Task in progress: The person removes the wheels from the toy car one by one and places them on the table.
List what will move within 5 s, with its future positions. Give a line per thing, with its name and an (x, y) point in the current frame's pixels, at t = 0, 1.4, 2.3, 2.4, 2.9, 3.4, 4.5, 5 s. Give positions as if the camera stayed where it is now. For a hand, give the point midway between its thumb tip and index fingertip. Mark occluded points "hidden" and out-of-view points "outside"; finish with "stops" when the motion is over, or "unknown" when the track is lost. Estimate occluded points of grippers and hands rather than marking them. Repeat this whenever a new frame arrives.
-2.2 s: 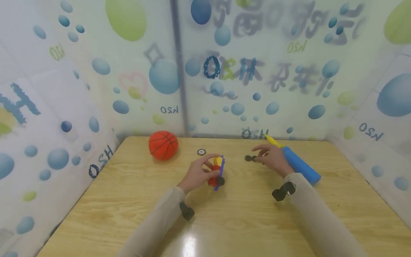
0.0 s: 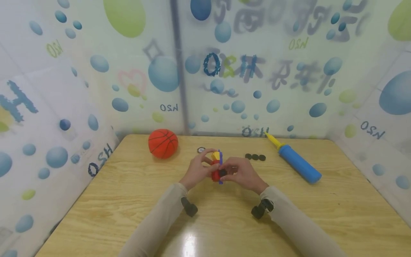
small black toy wheel: (223, 173) (231, 169) (251, 161) (253, 160) (264, 158) (268, 158) stops
right hand: (216, 174) (227, 170) (246, 161) (249, 161) (258, 159) (263, 159) stops

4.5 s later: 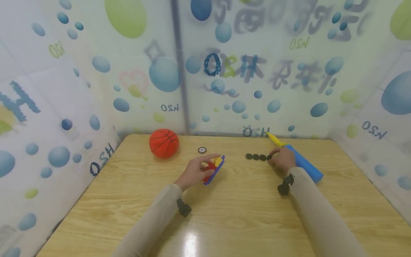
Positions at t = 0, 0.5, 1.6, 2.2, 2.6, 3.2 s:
red, yellow and blue toy car: (214, 170) (214, 170) (215, 172) (219, 172) (219, 168) (224, 165)
right hand: (266, 158) (266, 158) (239, 156) (223, 166) (224, 165) (231, 162)

